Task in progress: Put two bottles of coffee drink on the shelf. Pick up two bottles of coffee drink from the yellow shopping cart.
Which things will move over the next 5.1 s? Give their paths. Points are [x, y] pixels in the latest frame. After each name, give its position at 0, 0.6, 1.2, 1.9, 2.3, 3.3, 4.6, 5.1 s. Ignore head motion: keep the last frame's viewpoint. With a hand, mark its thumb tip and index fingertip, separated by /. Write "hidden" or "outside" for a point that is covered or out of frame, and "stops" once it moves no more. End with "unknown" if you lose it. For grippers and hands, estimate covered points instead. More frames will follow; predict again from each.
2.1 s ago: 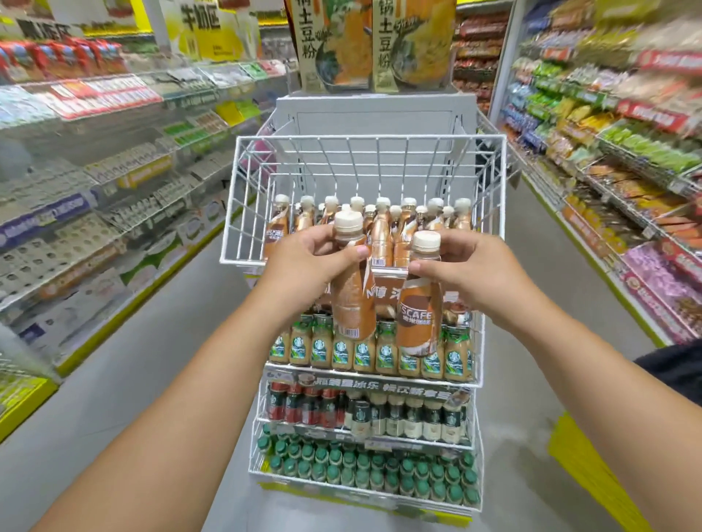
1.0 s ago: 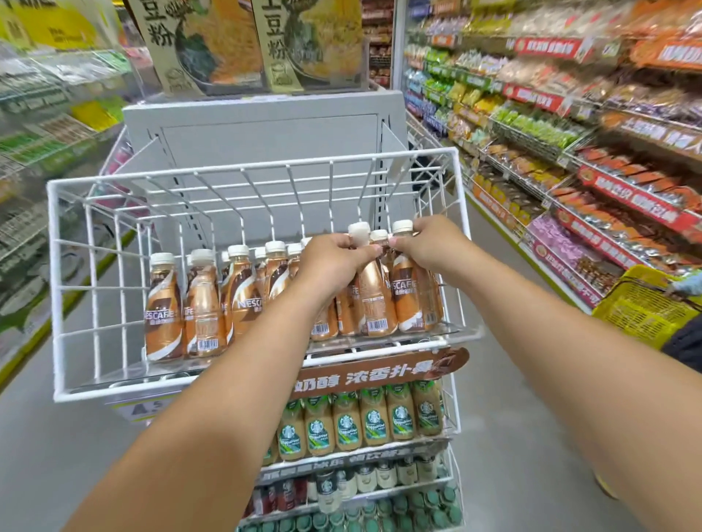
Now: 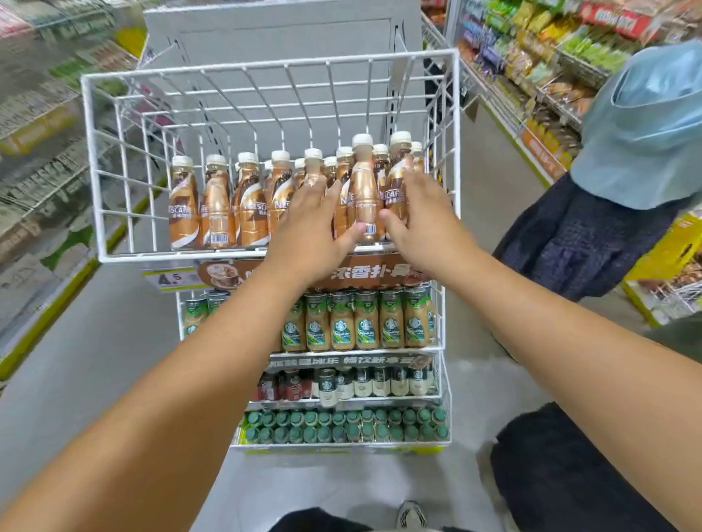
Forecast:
left hand: [364, 223]/[335, 179] [374, 368]/[370, 300] outside unknown
right hand: [383, 210]/[408, 168] [424, 406]/[470, 349] outside unknown

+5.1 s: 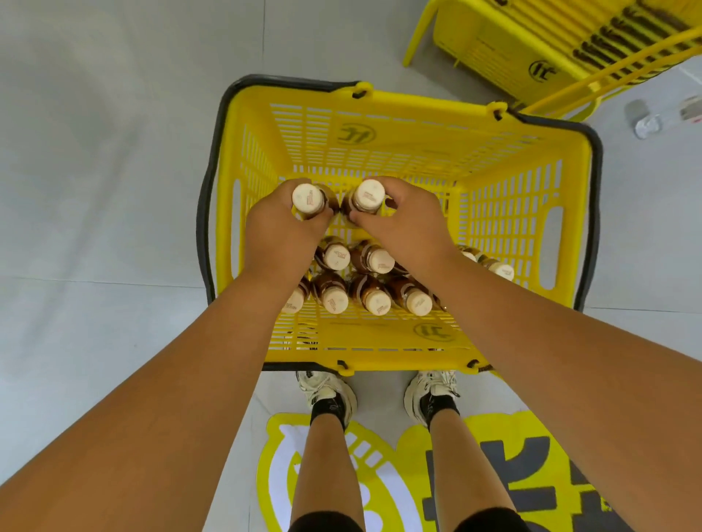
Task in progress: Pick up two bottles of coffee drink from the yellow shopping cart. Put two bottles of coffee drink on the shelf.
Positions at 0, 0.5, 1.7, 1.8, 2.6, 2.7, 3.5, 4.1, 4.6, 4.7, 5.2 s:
Nescafe coffee bottle: [313, 202] outside hidden hidden hidden hidden hidden hidden hidden hidden hidden
Nescafe coffee bottle: [364, 200] outside hidden hidden hidden hidden hidden hidden hidden hidden hidden
left hand: [330, 206]/[316, 184] outside unknown
right hand: [354, 213]/[362, 185] [609, 63]/outside unknown

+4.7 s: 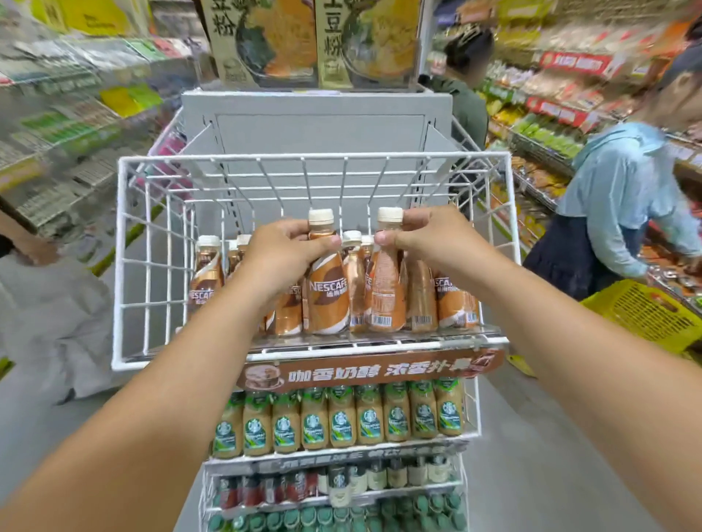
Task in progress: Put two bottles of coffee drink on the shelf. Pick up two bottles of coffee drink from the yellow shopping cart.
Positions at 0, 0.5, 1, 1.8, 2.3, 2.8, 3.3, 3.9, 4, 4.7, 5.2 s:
Nescafe coffee bottle: [326, 275] [336, 281] [338, 284] [339, 277] stops
left hand: [341, 242]/[327, 231] [352, 247]/[333, 234] [351, 244]/[321, 224] [388, 358]/[354, 300] outside/[485, 436] outside unknown
right hand: [366, 241]/[376, 231] [356, 249]/[381, 250] [364, 248]/[380, 241] [426, 359]/[437, 295] outside/[640, 482] unknown

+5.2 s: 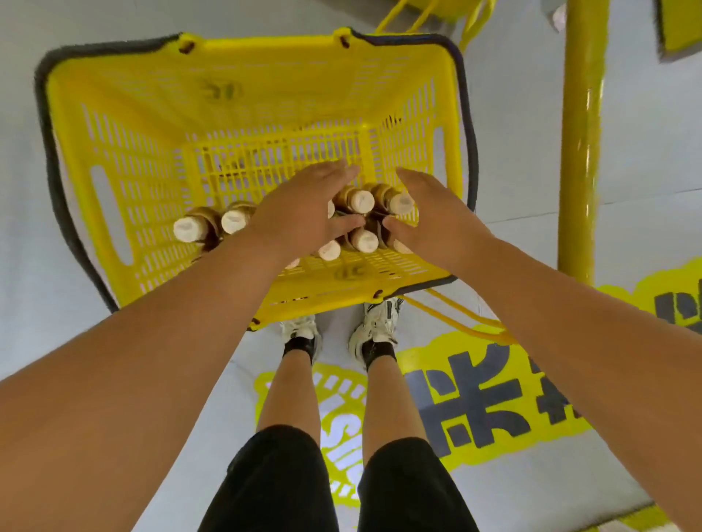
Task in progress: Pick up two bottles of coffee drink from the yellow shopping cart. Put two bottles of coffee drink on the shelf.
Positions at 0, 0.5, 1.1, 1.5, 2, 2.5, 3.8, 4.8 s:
Nescafe coffee bottle: [354, 200] [360, 204] [355, 190] [363, 172] hidden hidden hidden hidden
Nescafe coffee bottle: [392, 200] [388, 200] [396, 189] [452, 156] hidden hidden hidden hidden
left hand: [362, 218]/[355, 163] [367, 220]/[368, 191] [372, 204]/[364, 182] [393, 186]/[372, 144] unknown
right hand: [385, 218]/[398, 166] [387, 217]/[393, 188] [390, 196]/[399, 185] [440, 172]/[466, 138] unknown

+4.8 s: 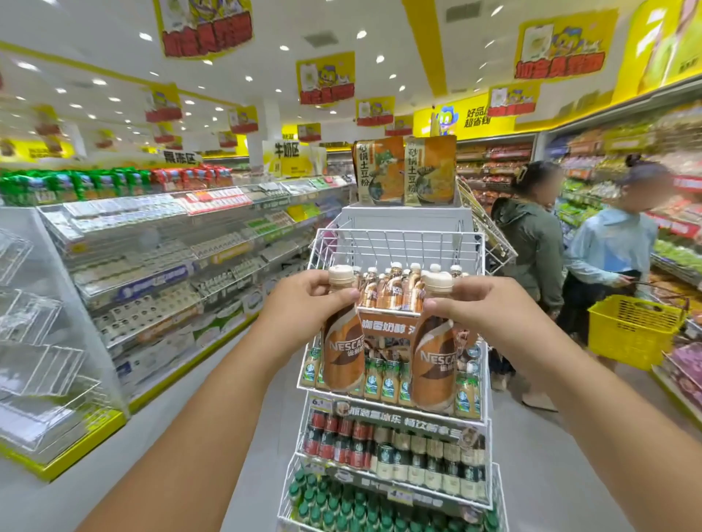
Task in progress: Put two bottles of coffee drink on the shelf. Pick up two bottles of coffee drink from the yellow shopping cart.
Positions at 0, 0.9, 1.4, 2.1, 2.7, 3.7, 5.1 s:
Nescafe coffee bottle: [343, 332] [333, 254] [348, 273] [358, 289] [355, 284] [355, 284] hidden
Nescafe coffee bottle: [434, 344] [360, 257] [366, 273] [371, 286] [372, 285] [372, 285] hidden
left hand: [359, 291]/[354, 281] [343, 237]/[343, 233] [359, 257]/[357, 256] [366, 266]/[358, 265] [360, 268]/[355, 257] [394, 331]/[391, 306] unknown
right hand: [424, 301]/[425, 298] [361, 244]/[366, 242] [366, 260]/[372, 263] [370, 269]/[381, 274] [379, 263]/[386, 262] [409, 337]/[435, 318] unknown

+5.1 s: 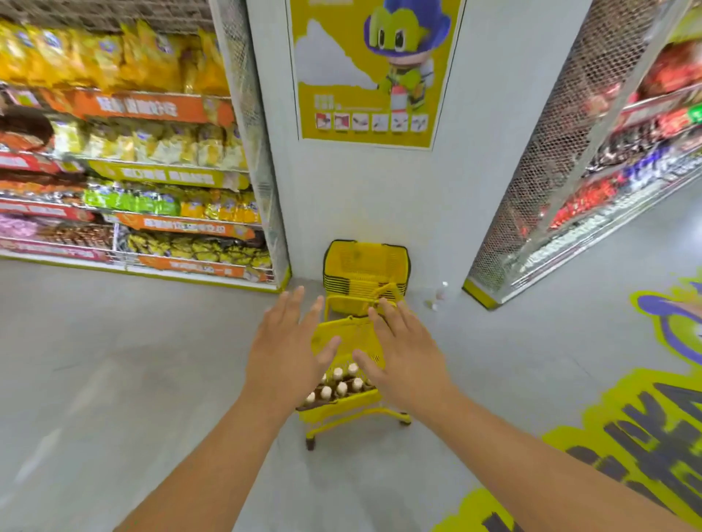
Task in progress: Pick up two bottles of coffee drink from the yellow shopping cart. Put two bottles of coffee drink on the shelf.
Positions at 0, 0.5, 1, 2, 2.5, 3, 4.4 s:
Nescafe coffee bottle: [324, 381] [324, 381] [324, 381] [335, 369] [335, 351] [338, 290] [257, 167]
Nescafe coffee bottle: [337, 376] [337, 376] [337, 376] [350, 365] [353, 347] [361, 286] [335, 139]
left hand: [337, 334]/[317, 305] [345, 298]/[334, 287] [341, 349]/[330, 343] [343, 370]/[337, 366] [343, 352]/[337, 347] [343, 290]/[337, 281] [263, 128]/[245, 103]
right hand: [356, 351]/[374, 324] [358, 306]/[371, 295] [350, 344]/[351, 329] [348, 369]/[348, 362] [351, 351]/[351, 344] [359, 291]/[361, 280] [315, 120]/[310, 108]

